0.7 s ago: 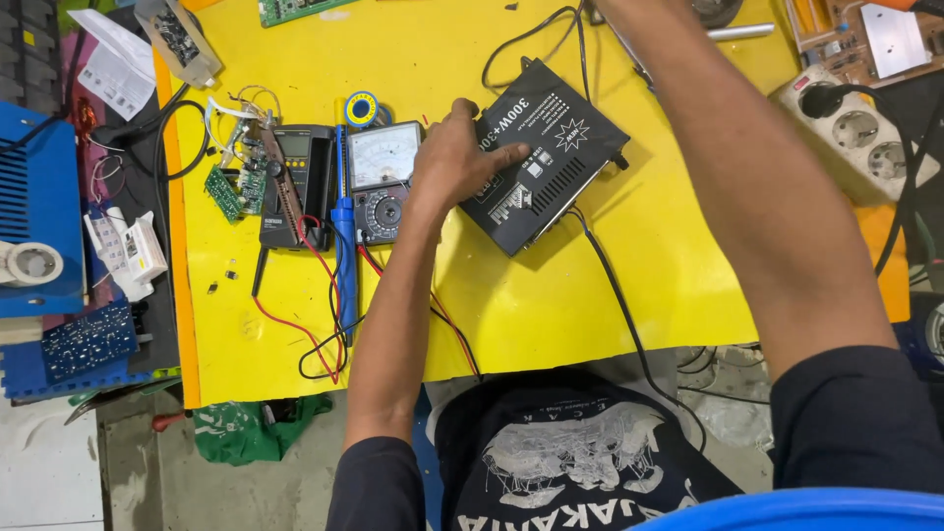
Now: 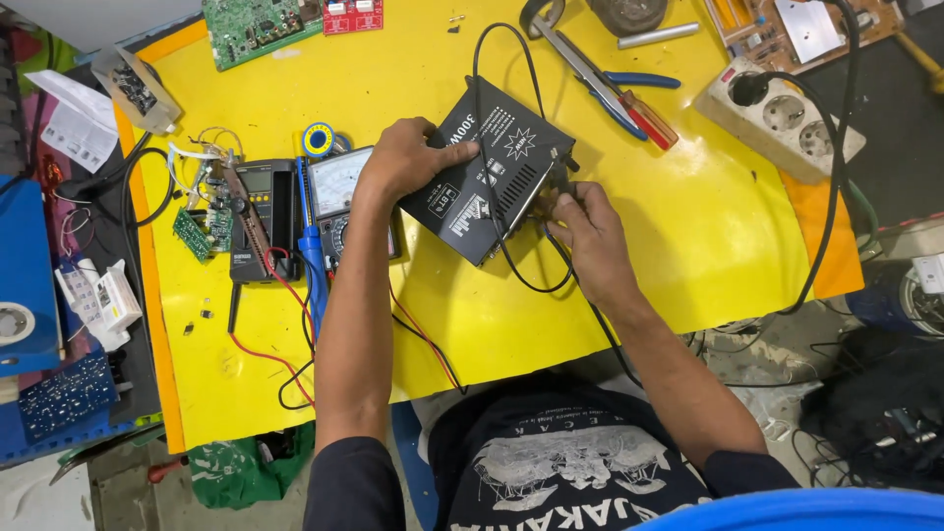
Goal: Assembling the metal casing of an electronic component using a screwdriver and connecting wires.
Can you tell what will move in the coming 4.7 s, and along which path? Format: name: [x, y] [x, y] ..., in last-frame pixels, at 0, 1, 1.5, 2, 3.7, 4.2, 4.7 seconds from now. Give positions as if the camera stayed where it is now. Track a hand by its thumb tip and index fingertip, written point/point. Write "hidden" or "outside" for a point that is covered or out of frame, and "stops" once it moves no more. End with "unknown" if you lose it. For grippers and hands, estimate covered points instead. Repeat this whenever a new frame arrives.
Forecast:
black 300W+300W amplifier: [488, 171] [510, 141] [514, 132] stops
black power cord with plug: [509, 258] [669, 218] [699, 149] [719, 105] hidden [622, 137] [622, 137]
left hand: [475, 146]/[437, 136] [486, 165]/[444, 150] [441, 184]/[438, 164] [469, 214]/[478, 224] [496, 213]/[501, 202] [508, 205]/[517, 214] [507, 196]/[509, 212]
right hand: [563, 194]/[553, 193] [842, 153]/[869, 131] unknown

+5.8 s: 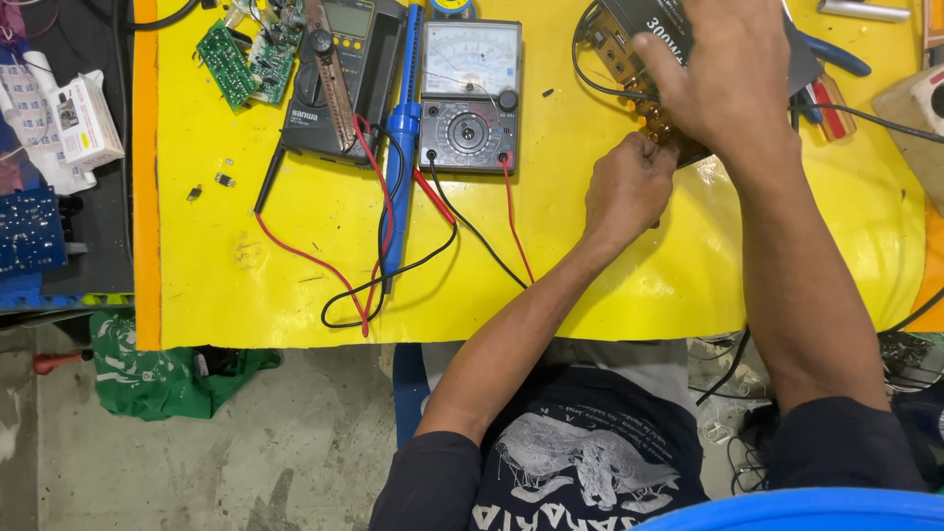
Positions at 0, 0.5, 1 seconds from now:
black 300W+300W amplifier: [689, 62] [709, 64] [695, 64]
right hand: [646, 45]/outside [623, 31]/[640, 26] unknown

